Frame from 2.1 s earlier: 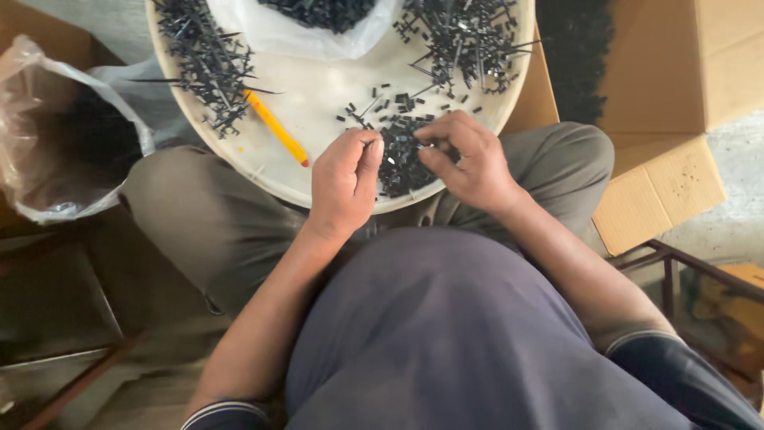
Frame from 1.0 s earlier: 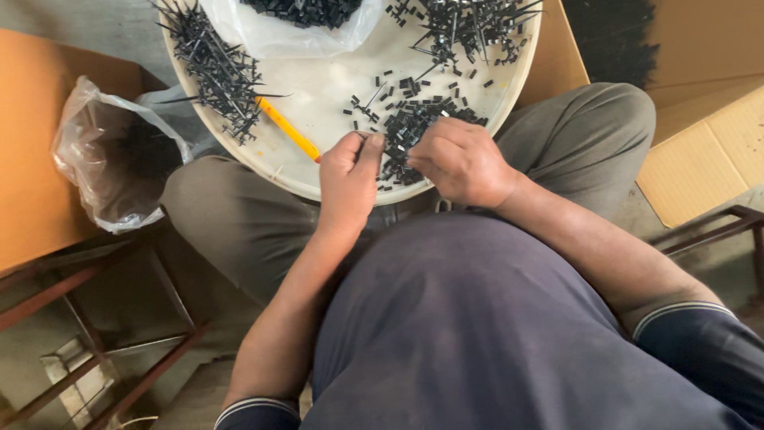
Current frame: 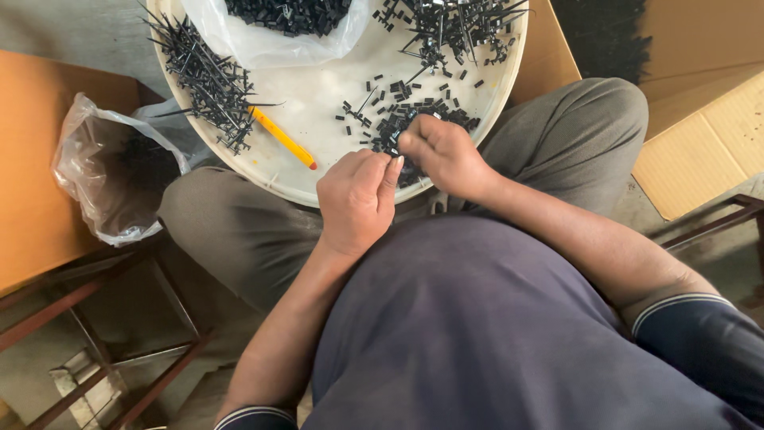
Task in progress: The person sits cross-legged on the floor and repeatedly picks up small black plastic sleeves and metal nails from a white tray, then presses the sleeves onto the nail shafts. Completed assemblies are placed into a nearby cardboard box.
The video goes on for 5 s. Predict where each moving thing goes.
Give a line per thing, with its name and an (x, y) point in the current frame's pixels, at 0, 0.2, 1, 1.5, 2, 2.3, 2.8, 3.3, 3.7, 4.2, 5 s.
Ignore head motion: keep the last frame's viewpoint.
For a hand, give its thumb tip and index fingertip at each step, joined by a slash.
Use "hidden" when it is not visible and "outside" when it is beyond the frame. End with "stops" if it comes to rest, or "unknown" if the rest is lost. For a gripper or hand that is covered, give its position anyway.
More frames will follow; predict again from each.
bunch of black plastic stems: hidden hidden (351, 161) (391, 133) (383, 138) (375, 149) (379, 152) (369, 148) (385, 149) (372, 152) hidden
left hand: (400, 160)/(388, 166) (389, 155)/(378, 161) (331, 141)/(344, 153) (408, 131)/(405, 124) (400, 136)/(397, 136) (396, 146)/(392, 144) (391, 145)/(384, 148) (385, 143)/(383, 167) (395, 148)/(382, 167) (375, 148)/(382, 156) (405, 168)/(399, 165)
right hand: (405, 139)/(413, 150) (426, 124)/(421, 140) (460, 110)/(452, 105) (460, 104)/(459, 111) (435, 125)/(425, 120) (411, 147)/(414, 142) (429, 136)/(421, 140) (405, 175)/(420, 169) (406, 162)/(420, 159) (427, 124)/(428, 133) (406, 143)/(416, 159)

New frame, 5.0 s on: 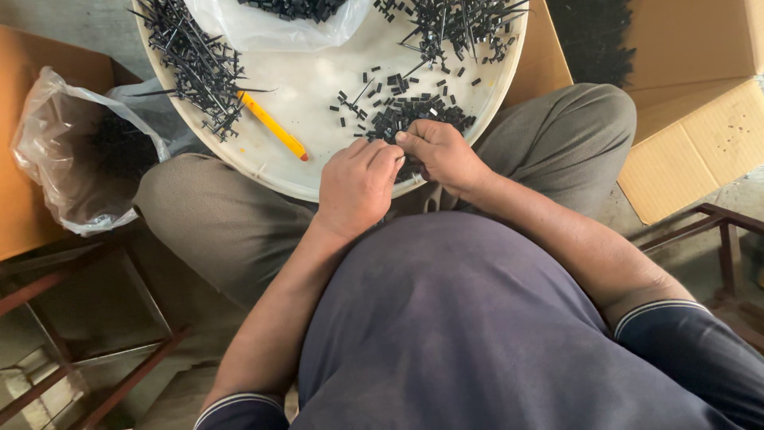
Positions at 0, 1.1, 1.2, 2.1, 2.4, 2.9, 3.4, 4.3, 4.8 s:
bunch of black plastic stems: hidden (315, 140) (316, 130) (352, 142) (352, 145) hidden hidden (354, 149) (344, 147)
black spike with sleeves: (357, 99) (357, 99) (357, 99) (374, 148) (373, 136) (376, 137) (379, 136) (385, 135) (388, 139)
left hand: (402, 162)/(395, 159) (291, 111)/(305, 120) (287, 111)/(304, 114) (370, 138)/(359, 149) (370, 140)/(369, 138) (373, 139)/(367, 135) (355, 125)/(362, 142) (376, 138)/(375, 142) (381, 148)/(375, 148)
right hand: (401, 137)/(410, 154) (419, 129)/(421, 137) (424, 126)/(416, 126) (397, 166)/(385, 155) (400, 127)/(397, 116) (410, 112)/(408, 125) (387, 164)/(407, 160) (397, 127)/(400, 134) (395, 138)/(408, 139)

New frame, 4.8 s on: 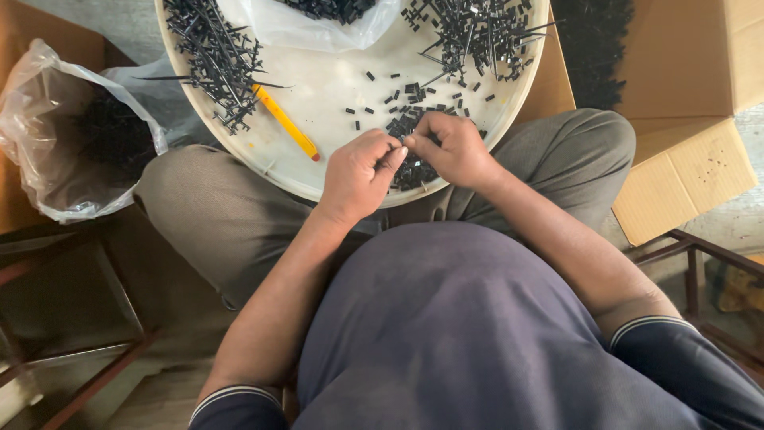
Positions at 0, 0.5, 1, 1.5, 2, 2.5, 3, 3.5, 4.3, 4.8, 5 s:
bunch of black plastic stems: (363, 146) (352, 143) (343, 140) hidden hidden hidden (386, 158) (376, 145) (370, 143) (367, 142) (357, 139)
black spike with sleeves: hidden hidden hidden (432, 84) (434, 85) (436, 101) (403, 105) stops
left hand: (403, 150)/(395, 150) (395, 140)/(385, 142) (332, 113)/(338, 122) (344, 141)/(352, 182) (440, 325)/(423, 314) (453, 347)/(460, 317) (407, 163)/(401, 136) (393, 142)/(389, 137) (394, 142)/(387, 142) (385, 135)/(379, 152) (380, 137)/(382, 151)
right hand: (410, 142)/(421, 144) (421, 135)/(417, 146) (407, 144)/(410, 150) (452, 99)/(454, 110) (448, 94)/(461, 86) (441, 102)/(452, 108) (423, 151)/(433, 151) (411, 140)/(418, 152) (435, 123)/(429, 130) (402, 164)/(415, 157) (399, 166)/(413, 160)

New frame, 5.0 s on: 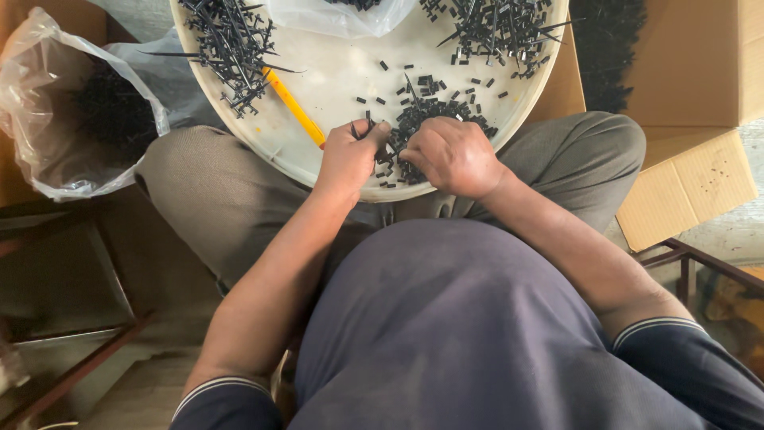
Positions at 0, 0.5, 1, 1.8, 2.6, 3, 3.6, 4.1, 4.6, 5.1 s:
bunch of black plastic stems: (363, 127) (369, 122) (374, 128) (386, 131) (381, 134) (378, 135) (359, 142) (371, 131) (379, 136) (372, 133)
black spike with sleeves: (413, 92) (413, 92) (413, 92) (413, 92) (413, 92) (413, 92) (413, 92) (400, 119) (400, 126) (401, 127)
left hand: (386, 126)/(387, 141) (386, 121)/(378, 138) (390, 112)/(393, 121) (404, 133)/(398, 132) (406, 127)/(398, 130) (390, 131)/(381, 145) (363, 103)/(354, 123) (398, 126)/(392, 123) (400, 127)/(396, 127) (401, 130)/(393, 131)
right hand: (405, 156)/(419, 151) (403, 152)/(424, 149) (410, 143)/(411, 139) (414, 144)/(418, 132) (441, 127)/(433, 131) (403, 168)/(417, 163) (438, 96)/(447, 118) (419, 134)/(429, 133) (421, 132)/(431, 119) (435, 108)/(435, 120)

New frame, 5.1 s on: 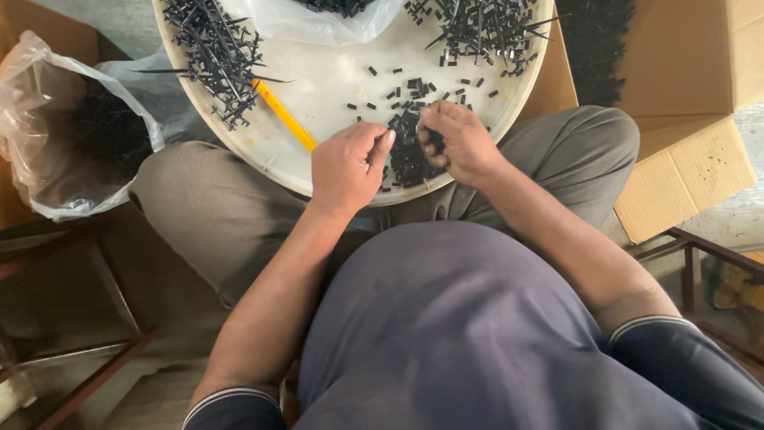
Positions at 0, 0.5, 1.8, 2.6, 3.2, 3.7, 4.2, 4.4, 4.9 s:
bunch of black plastic stems: (364, 138) (358, 135) hidden (361, 144) outside (195, 9) hidden hidden hidden
left hand: (391, 134)/(383, 135) (378, 128)/(375, 142) (389, 135)/(383, 135) (356, 110)/(363, 125) (218, 7)/outside (242, 18)/outside (311, 124)/(266, 91) (361, 146)/(349, 132) (387, 156)/(375, 139)
right hand: (426, 109)/(427, 121) (399, 154)/(413, 147) (428, 114)/(425, 125) (441, 117)/(443, 124) (465, 105)/(456, 108) (455, 97)/(436, 120) (431, 152)/(436, 144) (493, 113)/(502, 97) (465, 139)/(471, 128)

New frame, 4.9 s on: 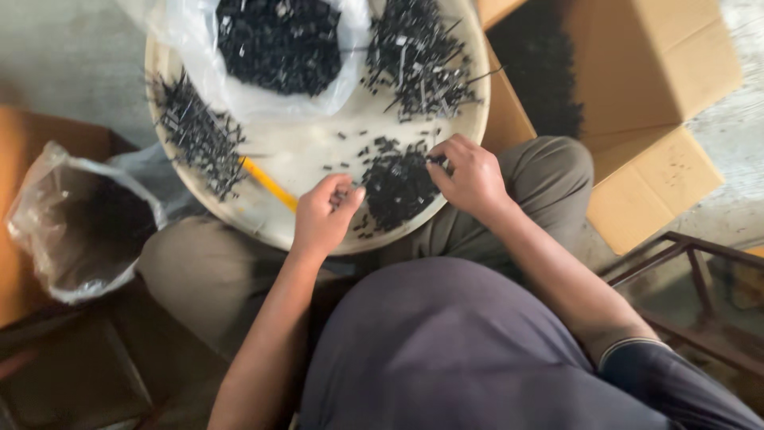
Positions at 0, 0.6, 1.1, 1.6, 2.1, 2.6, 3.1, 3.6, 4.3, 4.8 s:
black spike with sleeves: (437, 160) (360, 201) (361, 197) (362, 193) (362, 189) (366, 174) (383, 181) (380, 190) (347, 181) (340, 184)
left hand: (363, 191)/(352, 178) (350, 197)/(350, 200) (352, 191)/(351, 189) (374, 193)/(377, 183) (359, 176)/(357, 188) (363, 175)/(358, 184) (380, 185)/(370, 191) (380, 187)/(369, 198) (326, 166)/(337, 170) (345, 166)/(352, 159)
right hand: (429, 167)/(433, 156) (364, 214)/(353, 195) (331, 204)/(325, 197) (363, 195)/(358, 194) (375, 201)/(388, 196) (397, 173)/(390, 172) (393, 159)/(398, 177) (379, 200)/(388, 203) (467, 124)/(459, 121) (423, 129)/(433, 126)

